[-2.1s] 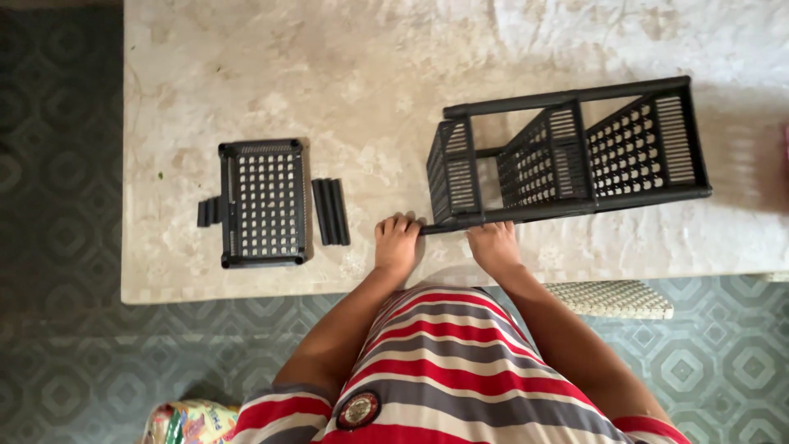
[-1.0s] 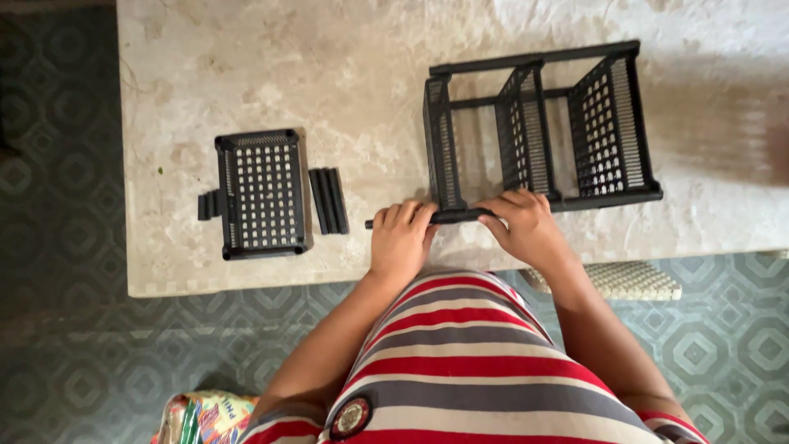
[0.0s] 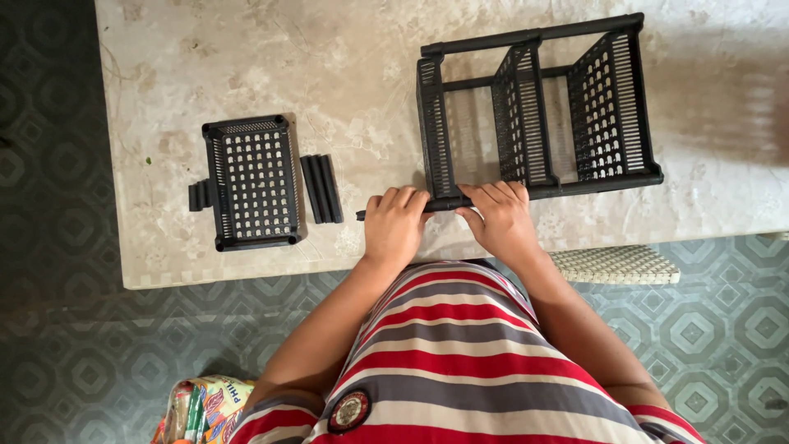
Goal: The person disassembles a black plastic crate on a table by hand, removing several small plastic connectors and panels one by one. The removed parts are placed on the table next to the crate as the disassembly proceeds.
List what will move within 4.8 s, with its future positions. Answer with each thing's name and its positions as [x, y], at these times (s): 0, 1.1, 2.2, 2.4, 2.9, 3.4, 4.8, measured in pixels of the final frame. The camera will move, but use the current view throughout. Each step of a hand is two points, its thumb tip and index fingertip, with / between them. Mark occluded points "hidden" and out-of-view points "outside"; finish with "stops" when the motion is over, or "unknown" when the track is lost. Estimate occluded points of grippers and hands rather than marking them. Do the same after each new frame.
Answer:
black perforated tray: [435, 131] [435, 131] [435, 131] [435, 131] [435, 131] [431, 128] [420, 127]
black plastic rod: [393, 211] [395, 208] [350, 189] [344, 185] [322, 188] stops
left hand: [428, 215]/[425, 198] [433, 216]/[428, 196] [354, 172]/[341, 170] [349, 174]/[335, 165] [417, 195]/[412, 177] [453, 216]/[450, 201] [443, 190]/[446, 178]
right hand: [458, 210]/[461, 187] [460, 209]/[463, 186] [461, 211]/[466, 187] [460, 214]/[464, 189] [470, 208]/[470, 185] [485, 209]/[485, 189] [465, 215]/[466, 196]

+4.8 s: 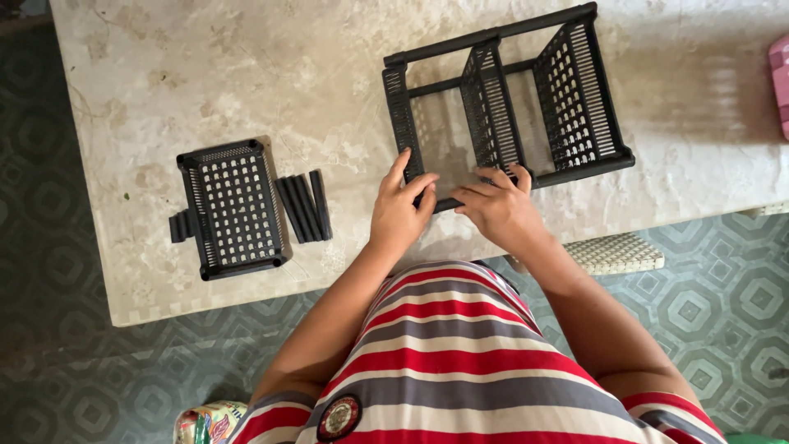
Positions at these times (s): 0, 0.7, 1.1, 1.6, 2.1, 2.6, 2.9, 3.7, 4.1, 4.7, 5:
black plastic tiered rack: [505, 111] [497, 99] [490, 116] [483, 117] [486, 117] [492, 97] [487, 107] [484, 111] [487, 107] [492, 97] [487, 92]
black perforated tray: [403, 128] [401, 137] [393, 148] [388, 147] [390, 146] [372, 113] [373, 129] [371, 137] [372, 134] [381, 129] [376, 124]
black plastic rod: [435, 88] [435, 88] [435, 88] [435, 88] [420, 62] [405, 36] [412, 58] [411, 64] [411, 64] [414, 50] [411, 51]
black plastic rod: [438, 48] [438, 48] [421, 44] [417, 51] [422, 54] [441, 141] [438, 171] [438, 179] [441, 176] [443, 161] [443, 161]
black plastic rod: hidden hidden hidden hidden hidden [428, 142] [425, 122] stops
left hand: [433, 188]/[435, 176] [397, 100]/[379, 67] [385, 73]/[378, 54] [384, 74]/[377, 57] [388, 74]/[371, 51] [402, 167]/[389, 144] [407, 189]/[396, 175] [397, 190]/[393, 182] [399, 188]/[394, 179] [388, 67]/[367, 43] [383, 67]/[371, 52]
right hand: [457, 211]/[456, 192] [437, 82]/[430, 59] [417, 68]/[411, 55] [416, 70]/[414, 58] [431, 62]/[429, 45] [461, 142]/[451, 123] [446, 173]/[444, 154] [425, 188]/[430, 167] [423, 185]/[430, 165] [402, 58]/[396, 27] [398, 61]/[397, 52]

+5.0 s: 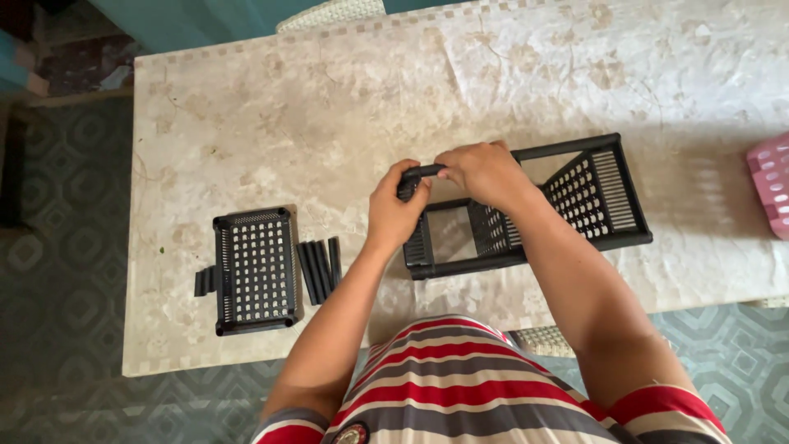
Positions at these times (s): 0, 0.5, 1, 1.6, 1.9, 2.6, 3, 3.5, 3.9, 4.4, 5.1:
black plastic tiered rack: [524, 210] [522, 208] [524, 208] [527, 208] [527, 208] [530, 211] [534, 214] [543, 229] [510, 244] [507, 248] [495, 241]
black perforated tray: [415, 229] [415, 226] [414, 228] [416, 228] [416, 229] [417, 233] [422, 234] [424, 250] [414, 246] [414, 253] [406, 253]
black plastic rod: [454, 166] [452, 166] [451, 166] [454, 167] [453, 167] [455, 169] [457, 170] [471, 187] [469, 311] [460, 314] [460, 314]
black plastic rod: [475, 264] [475, 264] [475, 264] [475, 264] [475, 264] [475, 264] [475, 264] [486, 290] hidden hidden [447, 300]
black plastic rod: [449, 203] [449, 203] [449, 203] [449, 203] [449, 203] [449, 203] [449, 203] [451, 174] [450, 174] [453, 185] [444, 180]
left hand: [427, 180]/[415, 163] [425, 179]/[414, 164] [424, 181]/[415, 165] [425, 182]/[416, 166] [425, 182]/[414, 166] [424, 184]/[413, 168] [431, 187]/[416, 166] [442, 223]/[416, 189] [438, 323]/[436, 299] [420, 292]/[412, 263] [410, 195]/[400, 173]
right hand: [440, 173]/[439, 164] [440, 176]/[441, 162] [436, 177]/[439, 166] [437, 177]/[439, 166] [438, 179]/[440, 167] [439, 182]/[442, 169] [463, 185]/[464, 144] [509, 202]/[515, 179] [509, 315]/[501, 300] [496, 277]/[495, 257] [448, 191]/[441, 177]

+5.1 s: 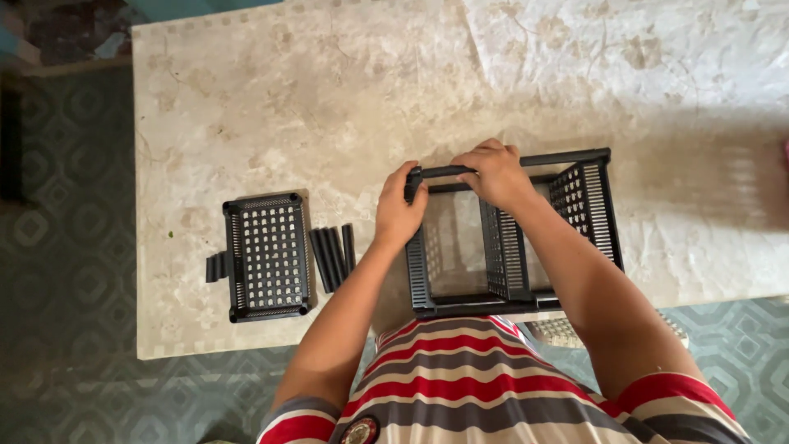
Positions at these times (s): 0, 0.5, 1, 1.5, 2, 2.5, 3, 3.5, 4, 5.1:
black plastic tiered rack: [513, 234] [511, 233] [510, 230] [522, 234] [525, 237] [525, 237] [542, 220] [539, 219] [538, 220] [552, 214]
black perforated tray: [417, 247] [412, 246] [410, 240] [417, 242] [418, 245] [416, 243] [411, 219] [414, 214] [409, 214] [396, 234]
black plastic rod: [475, 308] [475, 308] [475, 308] [475, 308] [475, 308] [475, 308] [484, 296] stops
black plastic rod: [459, 169] [455, 169] [465, 170] [465, 170] [465, 170] [465, 170] [473, 160] [469, 156] [467, 153] [470, 147]
black plastic rod: [449, 187] [449, 187] [447, 183] [453, 184] [454, 188] [454, 190] [461, 176] [458, 175] [456, 173] [456, 168]
left hand: [422, 184]/[412, 160] [420, 185]/[405, 155] [424, 197]/[395, 160] [427, 202]/[403, 167] [427, 204]/[404, 166] [426, 201]/[401, 164] [434, 247]/[398, 202] [430, 250]/[406, 196] [427, 251]/[404, 197] [367, 255]/[357, 235]
right hand: [463, 180]/[456, 164] [451, 177]/[454, 165] [433, 199]/[436, 188] [435, 184]/[435, 181] [444, 188]/[440, 182] [436, 187]/[436, 180] [448, 303]/[449, 294] [444, 263]/[452, 264] [459, 307]/[456, 295] [458, 285]/[453, 278]

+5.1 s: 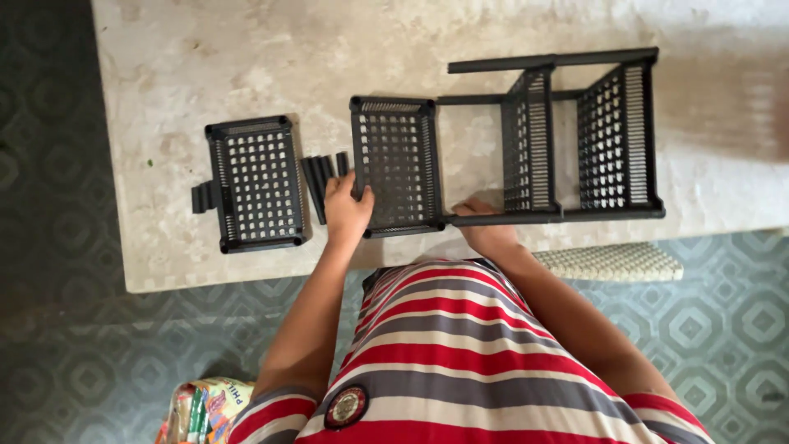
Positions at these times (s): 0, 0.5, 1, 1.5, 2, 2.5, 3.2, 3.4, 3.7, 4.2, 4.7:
black plastic tiered rack: [561, 141] [549, 136] [549, 136] [562, 126] [567, 122] [552, 122] [556, 119] [559, 119] [564, 116] [565, 117] [569, 113]
black perforated tray: [397, 166] [384, 168] [374, 159] stops
black plastic rod: [496, 220] [496, 220] [496, 220] [488, 202] [485, 203] [478, 201] [483, 194] [485, 195] [490, 197] [484, 201] [430, 163]
black plastic rod: [481, 220] [469, 213] [472, 201] stops
left hand: [367, 188]/[357, 167] [355, 194]/[338, 167] [418, 184]/[415, 164] [496, 218]/[491, 201] [502, 217]/[485, 209] [509, 208]/[500, 202] [507, 206]/[504, 195] [509, 206]/[502, 195] [510, 202]/[503, 192] [504, 204]/[499, 190] [428, 145]/[418, 148]
right hand: [461, 219]/[456, 212] [458, 219]/[455, 208] [537, 222]/[534, 213] [549, 170]/[550, 162] [545, 168]/[548, 163] [536, 163]/[539, 160] [537, 164]/[541, 158] [536, 164]/[539, 159] [533, 164]/[541, 148] [531, 171]/[540, 145] [536, 165]/[543, 146]

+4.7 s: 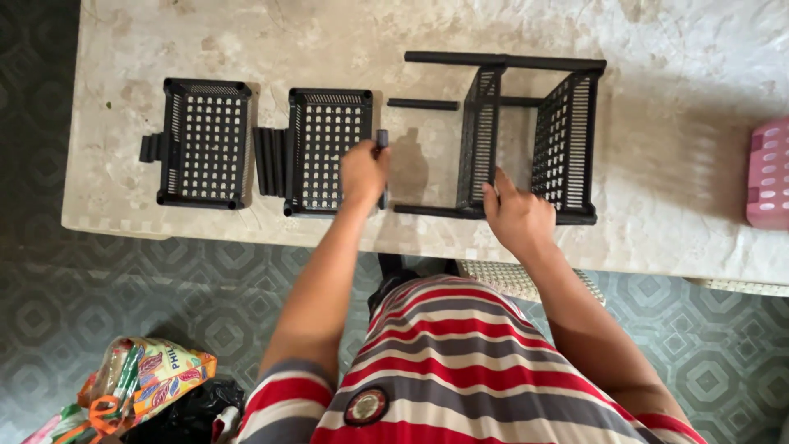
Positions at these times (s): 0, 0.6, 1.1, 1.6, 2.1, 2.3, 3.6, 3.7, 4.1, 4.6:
black plastic tiered rack: [525, 142] [530, 137] [537, 140] [538, 138] [539, 141] [541, 142] [555, 136] [555, 136] [545, 137] [545, 143]
left hand: [388, 148]/[377, 149] [387, 153]/[381, 133] [448, 220]/[450, 208] [447, 221]/[448, 206] [447, 223]/[443, 208] [445, 218]/[444, 207] [423, 131]/[412, 107] [441, 109]/[434, 87] [464, 67]/[468, 53] [461, 73]/[471, 50]
right hand: [486, 187]/[497, 170] [488, 187]/[498, 170] [493, 185]/[503, 169] [492, 183]/[502, 169] [492, 183]/[503, 170] [494, 184]/[505, 171] [520, 171]/[528, 149] [526, 140]/[537, 114] [496, 81]/[513, 48] [497, 84]/[512, 53]

